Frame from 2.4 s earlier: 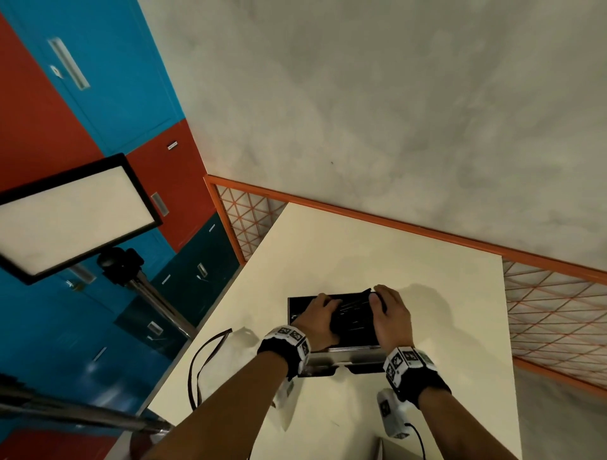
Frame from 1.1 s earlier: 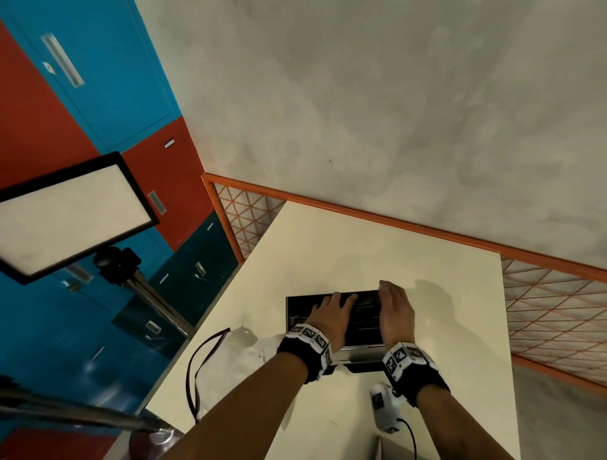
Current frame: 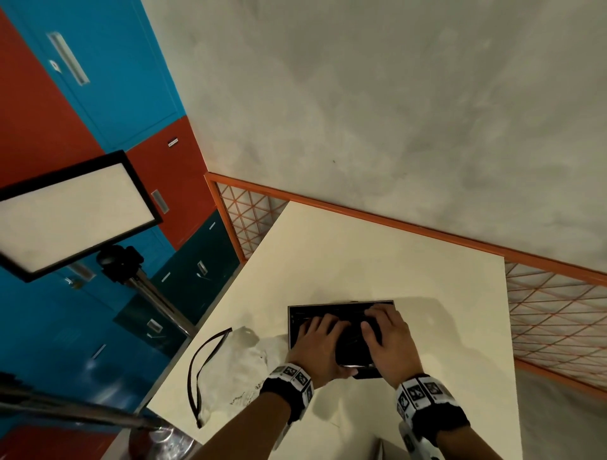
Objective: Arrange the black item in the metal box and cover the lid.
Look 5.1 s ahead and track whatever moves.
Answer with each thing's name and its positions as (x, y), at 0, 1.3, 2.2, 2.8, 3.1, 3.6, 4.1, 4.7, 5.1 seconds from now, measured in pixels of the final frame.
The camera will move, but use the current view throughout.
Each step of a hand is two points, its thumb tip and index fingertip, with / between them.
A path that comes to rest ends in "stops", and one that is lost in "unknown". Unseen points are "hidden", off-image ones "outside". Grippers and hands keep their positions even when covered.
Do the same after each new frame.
bundle of black straws: (349, 335) (355, 352) (355, 354) (355, 352) (356, 347) (352, 326) (359, 324) (358, 324) (352, 325)
left hand: (354, 373)/(348, 324) (357, 383)/(347, 344) (353, 384)/(345, 340) (354, 383)/(345, 338) (359, 379)/(341, 333) (357, 349)/(337, 309) (356, 347)/(349, 321) (354, 348)/(337, 301) (358, 359)/(344, 305)
right hand: (366, 323)/(364, 317) (347, 330)/(345, 321) (351, 326)/(346, 323) (355, 325)/(354, 330) (358, 325)/(365, 330) (362, 317)/(359, 315) (383, 316)/(365, 308) (397, 293)/(394, 289) (376, 312)/(377, 303)

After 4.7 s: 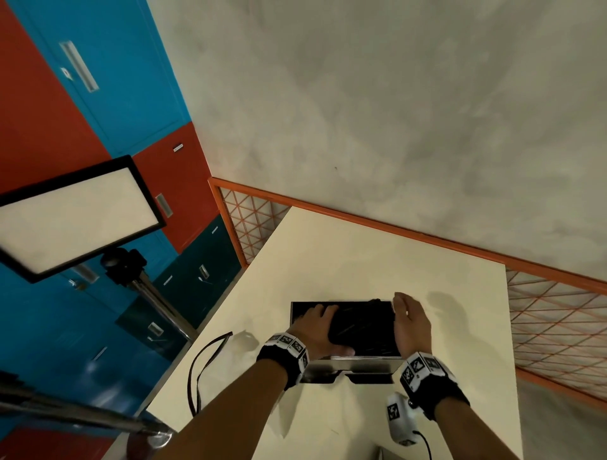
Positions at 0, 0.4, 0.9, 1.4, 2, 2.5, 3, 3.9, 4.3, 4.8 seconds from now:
rectangular metal box: (345, 340) (344, 339) (345, 348) (347, 354) (348, 361) (347, 363) (347, 363) (343, 339) stops
bundle of black straws: (358, 328) (351, 330) (344, 349) (347, 357) (344, 367) (344, 370) (345, 371) (340, 328) (348, 331) (351, 328)
single black straw: (331, 309) (331, 309) (331, 309) (331, 309) (331, 309) (339, 315) (340, 314) (332, 273) (359, 312) hidden
left hand: (353, 353)/(337, 306) (358, 364)/(344, 310) (354, 380)/(346, 328) (341, 354)/(342, 332) (319, 313)/(322, 301) (335, 312)/(336, 313) (331, 310)/(334, 313) (293, 269)/(297, 276) (317, 316)/(323, 316) (341, 340)/(332, 306)
right hand: (397, 298)/(394, 294) (376, 317)/(377, 308) (347, 346)/(346, 331) (344, 369)/(351, 346) (344, 387)/(351, 353) (344, 388)/(351, 355) (344, 389)/(350, 354) (340, 341)/(345, 321) (399, 322)/(386, 308) (383, 317)/(380, 303)

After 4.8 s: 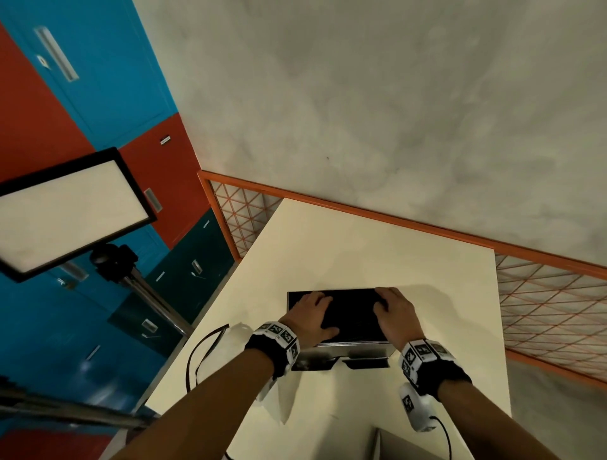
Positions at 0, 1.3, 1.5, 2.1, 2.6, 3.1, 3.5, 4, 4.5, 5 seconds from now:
rectangular metal box: (341, 327) (342, 330) (342, 331) (343, 338) stops
bundle of black straws: (348, 316) (341, 322) (341, 327) (343, 340) stops
left hand: (338, 327)/(329, 295) (357, 356)/(341, 312) (359, 360)/(340, 316) (360, 374)/(337, 328) (359, 377)/(338, 337) (359, 377)/(337, 335) (361, 378)/(335, 321) (353, 379)/(332, 330) (348, 374)/(334, 334) (347, 374)/(334, 338)
right hand: (379, 303)/(375, 290) (347, 336)/(352, 328) (340, 321)/(339, 309) (342, 331)/(339, 321) (341, 323)/(334, 311) (339, 320)/(334, 310) (335, 325)/(337, 324) (354, 382)/(343, 335) (348, 373)/(340, 327) (349, 374)/(343, 337)

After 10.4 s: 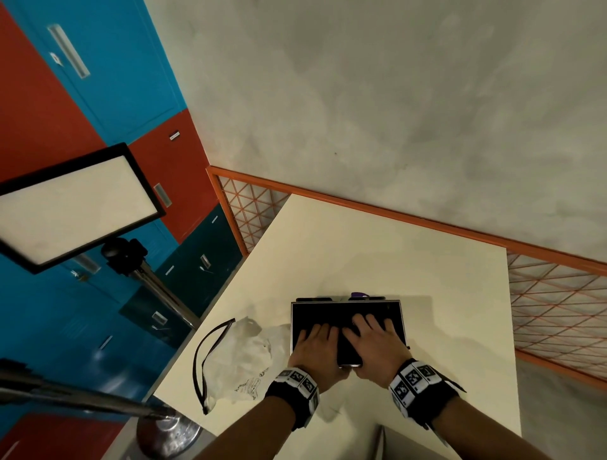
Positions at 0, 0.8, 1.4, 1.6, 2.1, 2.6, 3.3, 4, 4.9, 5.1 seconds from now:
rectangular metal box: (347, 334) (347, 327) (347, 322) (347, 326) (347, 330) (348, 330) stops
bundle of black straws: (347, 333) (346, 323) (347, 315) (347, 320) (347, 327) (349, 328) (348, 332) (347, 327) (347, 333) (348, 333)
left hand: (348, 369)/(337, 335) (341, 359)/(338, 334) (340, 351)/(334, 312) (337, 356)/(338, 324) (340, 361)/(338, 343) (339, 366)/(337, 343) (338, 367)/(335, 350) (337, 361)/(336, 345) (335, 370)/(337, 345) (336, 371)/(337, 345)
right hand: (362, 379)/(353, 343) (347, 357)/(342, 316) (354, 358)/(349, 331) (356, 360)/(349, 333) (356, 365)/(348, 347) (346, 372)/(338, 354) (354, 375)/(343, 358) (364, 354)/(362, 352) (354, 354)/(355, 357) (357, 355)/(355, 358)

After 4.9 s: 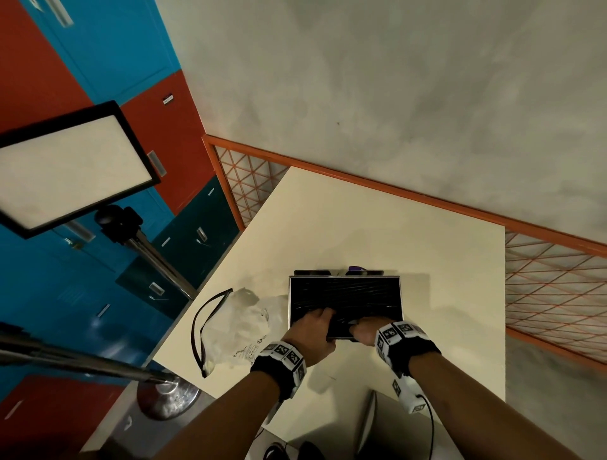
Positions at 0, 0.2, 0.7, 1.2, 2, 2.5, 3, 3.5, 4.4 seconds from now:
rectangular metal box: (345, 306) (346, 305) (346, 307) (346, 301) (345, 295) (345, 295) (346, 294) (346, 294) (345, 306)
bundle of black straws: (345, 304) (346, 304) (346, 304) (346, 293) (353, 287) (350, 286) (353, 284) (346, 286) (345, 301)
left hand: (333, 338)/(335, 314) (333, 339)/(334, 315) (332, 341)/(334, 315) (337, 334)/(332, 315) (352, 305)/(346, 296) (328, 289)/(342, 268) (336, 296)/(349, 273) (335, 319)/(332, 309) (323, 338)/(329, 320)
right hand: (351, 324)/(351, 326) (354, 325)/(352, 327) (345, 329)/(350, 323) (339, 317)/(353, 323) (359, 294)/(364, 287) (370, 270)/(367, 270) (343, 321)/(342, 315) (352, 330)/(350, 320) (349, 327)/(348, 324)

